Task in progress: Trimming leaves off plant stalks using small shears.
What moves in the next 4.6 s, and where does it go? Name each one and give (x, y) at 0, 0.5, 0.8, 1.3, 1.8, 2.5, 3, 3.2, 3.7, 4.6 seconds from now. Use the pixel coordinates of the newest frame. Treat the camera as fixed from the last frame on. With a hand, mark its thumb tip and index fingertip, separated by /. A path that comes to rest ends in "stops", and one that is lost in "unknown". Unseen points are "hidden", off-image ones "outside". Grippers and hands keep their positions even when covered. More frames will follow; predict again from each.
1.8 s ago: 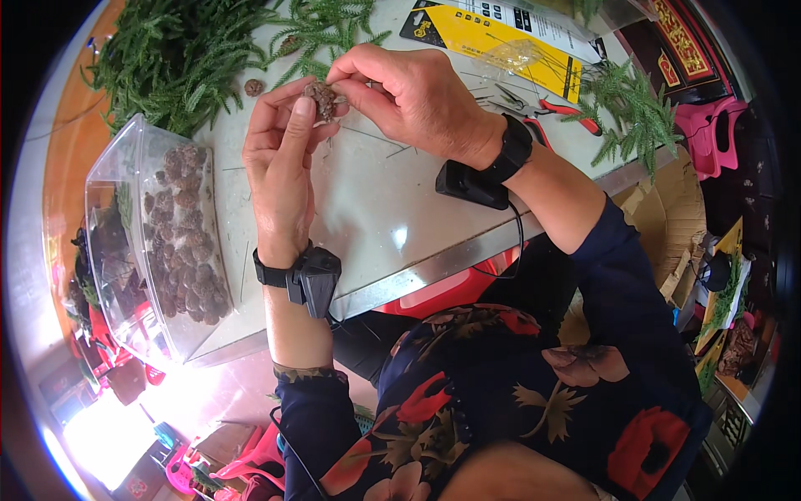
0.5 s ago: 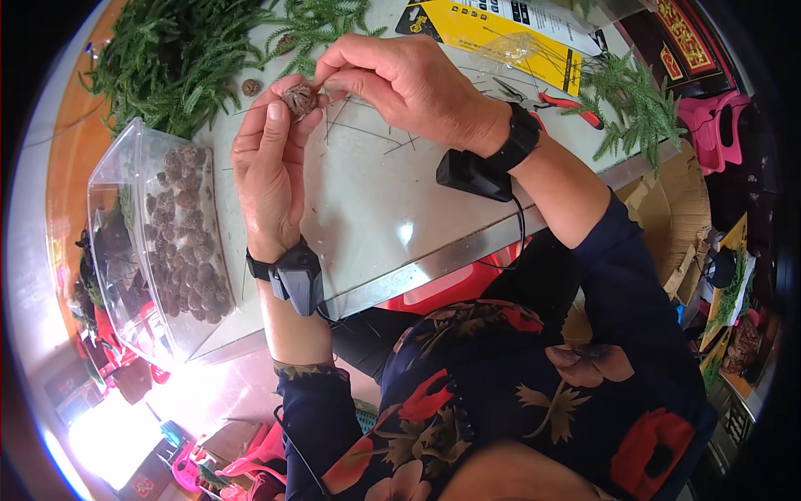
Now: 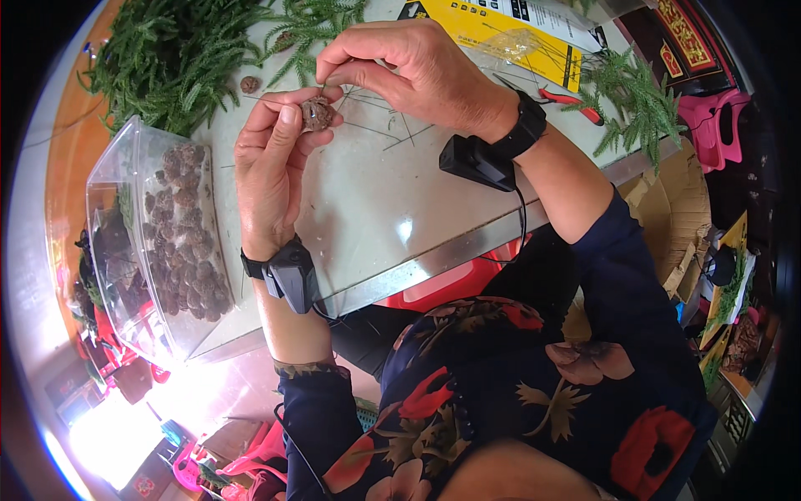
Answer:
left hand: (284, 103)/(314, 88) (280, 109)/(318, 92) (296, 107)/(318, 90) (328, 111)/(336, 99) (310, 106)/(331, 103) (306, 112)/(331, 107) (304, 107)/(330, 108) (311, 103)/(325, 103) (310, 105)/(322, 102) (330, 103)/(325, 104)
right hand: (333, 80)/(330, 69) (335, 72)/(329, 62) (324, 90)/(316, 83) (325, 99)/(327, 94) (331, 96)/(333, 91) (337, 103)/(328, 92) (335, 96)/(335, 90) (336, 94)/(331, 88) (335, 98)/(332, 94) (358, 89)/(361, 90)

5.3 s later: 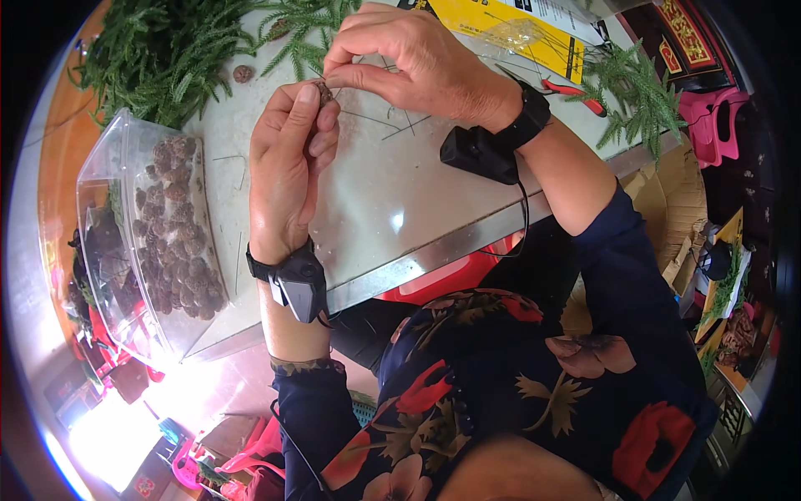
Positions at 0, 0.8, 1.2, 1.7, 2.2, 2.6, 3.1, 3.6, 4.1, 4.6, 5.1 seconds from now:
small brown pine cone with wire: (322, 94) (312, 94) outside outside (328, 58) (328, 70) (315, 125) (322, 78) (326, 60) (341, 35) (330, 45)
green fir sprig: (297, 41) (297, 41) (297, 41) (253, 67) (261, 69) (266, 62) (258, 72) (306, 66) (292, 61) (270, 73) (282, 54)
left hand: (307, 89)/(323, 91) (322, 90)/(324, 85) (327, 48)/(310, 41) (243, 80)/(248, 70) (237, 91)/(237, 83) (240, 86)/(231, 79) (243, 80)/(236, 81) (251, 75)/(260, 68) (264, 77)/(277, 67) (250, 85)/(242, 79) (262, 80)/(264, 58)
right hand: (343, 71)/(344, 61) (326, 71)/(320, 76) outside outside (334, 26)/(317, 38) (330, 39)/(313, 58) (307, 93)/(302, 95) (327, 42)/(310, 57) (341, 22)/(315, 35) (352, 2)/(326, 14) (341, 12)/(321, 32)

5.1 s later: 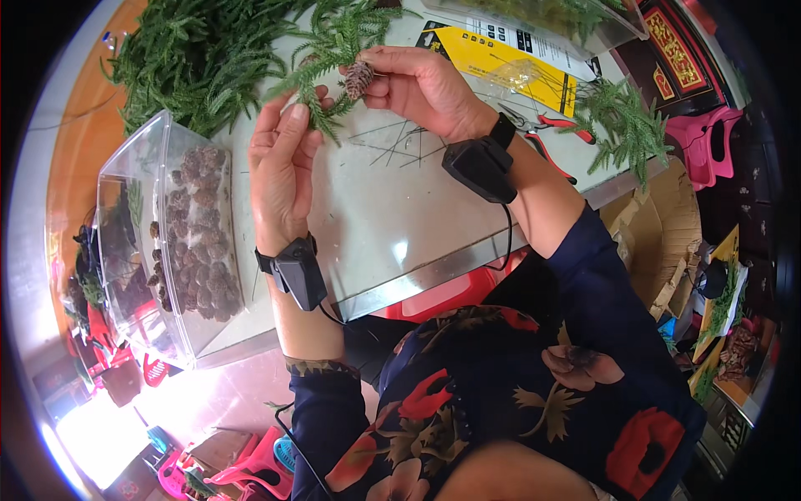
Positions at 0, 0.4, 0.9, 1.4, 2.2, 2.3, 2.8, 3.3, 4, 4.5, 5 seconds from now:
small brown pine cone with wire: (359, 80) (374, 45) (416, 190) (391, 263) (401, 286) (395, 284) (396, 254) (393, 248) (393, 281) (382, 274) (380, 280)
green fir sprig: (313, 83) (306, 95) (335, 141) (337, 212) (371, 276) (368, 274) (368, 248) (365, 252) (358, 255) (351, 247) (355, 246)
left hand: (298, 105)/(299, 85) (274, 109)/(283, 97) (277, 114)/(292, 106) (301, 234)/(308, 221) (327, 279)/(346, 259) (312, 279)/(336, 256) (368, 270)/(362, 260) (375, 278)/(361, 259) (358, 262)/(346, 250) (364, 262)/(348, 258) (359, 271)/(364, 273)
right hand: (370, 52)/(352, 68) (392, 23)/(356, 34) (421, 178)/(423, 172) (396, 258)/(400, 255) (398, 264)/(392, 265) (401, 258)/(389, 257) (411, 230)/(385, 223) (412, 224)/(382, 230) (404, 276)/(401, 268) (397, 274)/(405, 269) (388, 270)/(401, 269)

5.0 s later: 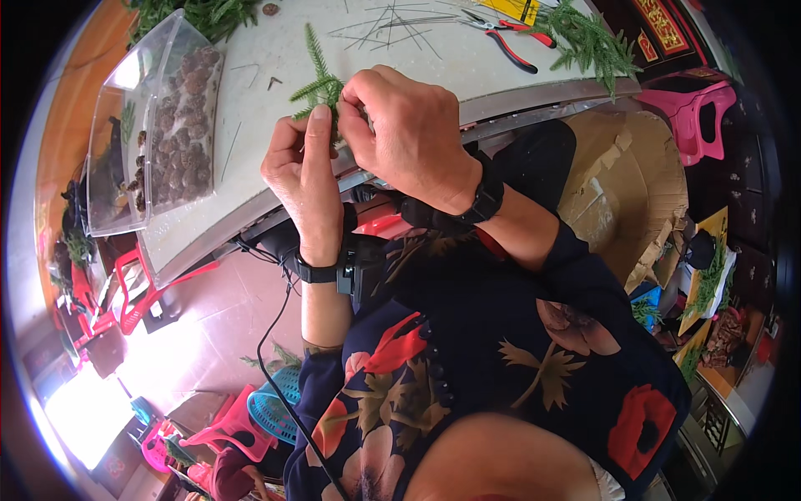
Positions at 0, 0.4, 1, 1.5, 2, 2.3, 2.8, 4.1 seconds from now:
small brown pine cone with wire: (341, 122) (338, 125) (349, 130) (359, 134) (363, 153) (371, 168) hidden (329, 146)
green fir sprig: (320, 83) (328, 93) (323, 97) (343, 114) (374, 137) (390, 156) (372, 123) (345, 118)
left hand: (322, 114)/(328, 122) (303, 115)/(316, 118) (334, 121)/(330, 120) (342, 126)/(338, 122) (357, 130)/(353, 131) (364, 138)/(366, 142) (361, 119)/(353, 124) (312, 113)/(321, 109)
right hand: (349, 109)/(360, 104) (341, 131)/(345, 116) (357, 132)/(356, 95) (349, 94)/(331, 63) (365, 112)/(356, 103) (372, 124)/(372, 111) (380, 103)/(374, 91) (497, 41)/(499, 21)

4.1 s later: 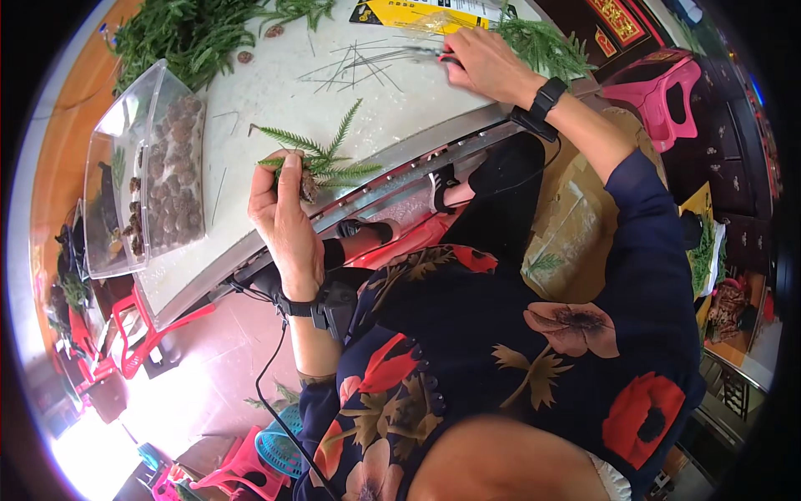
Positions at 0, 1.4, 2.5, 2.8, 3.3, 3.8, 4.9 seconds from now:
small brown pine cone with wire: (307, 185) (325, 191) (310, 217) (315, 215) (315, 204) (317, 201) (320, 197)
green fir sprig: (319, 158) (344, 174) (348, 219) (353, 217) (345, 194) stops
red and black pliers: (448, 58) (353, 148) (362, 152) (362, 152) (366, 155) (358, 147) (365, 142)
left hand: (289, 155)/(296, 152) (304, 160)/(313, 150) (303, 185)/(313, 179) (301, 182)/(313, 172) (309, 170)/(317, 164) (313, 162)/(321, 156) (319, 163)/(322, 157)
right hand: (455, 65)/(454, 45) (373, 179)/(377, 185) (394, 151)/(362, 137) (394, 152)/(365, 137) (392, 166)/(381, 150) (380, 153)/(372, 124) (387, 144)/(382, 124)

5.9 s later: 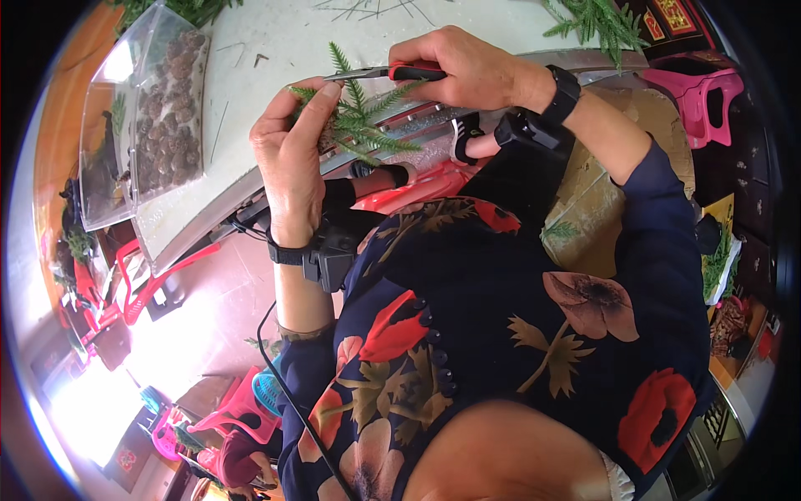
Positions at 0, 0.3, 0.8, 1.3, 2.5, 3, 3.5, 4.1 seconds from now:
small brown pine cone with wire: (325, 135) (315, 141) (312, 144) hidden (327, 121) (328, 123) (336, 122) (338, 108)
green fir sprig: (354, 120) (356, 134) (352, 139) (352, 110) (344, 100) (340, 96) (352, 99) (370, 101)
red and black pliers: (388, 71) (394, 64) (390, 73) (389, 62) (384, 83) (382, 80) (379, 73) (376, 53)
left hand: (325, 92)/(332, 84) (319, 93)/(330, 85) (320, 96)/(330, 91) (333, 83)/(333, 83) (315, 82)/(320, 83) (312, 83)/(316, 84) (324, 86)/(326, 76) (338, 80)/(349, 72)
right hand: (415, 97)/(406, 77) (406, 75)/(397, 54) (408, 93)/(410, 74) (401, 88)/(414, 83) (400, 105)/(404, 90) (392, 107)/(400, 92) (397, 93)/(401, 80) (398, 28)/(415, 7)

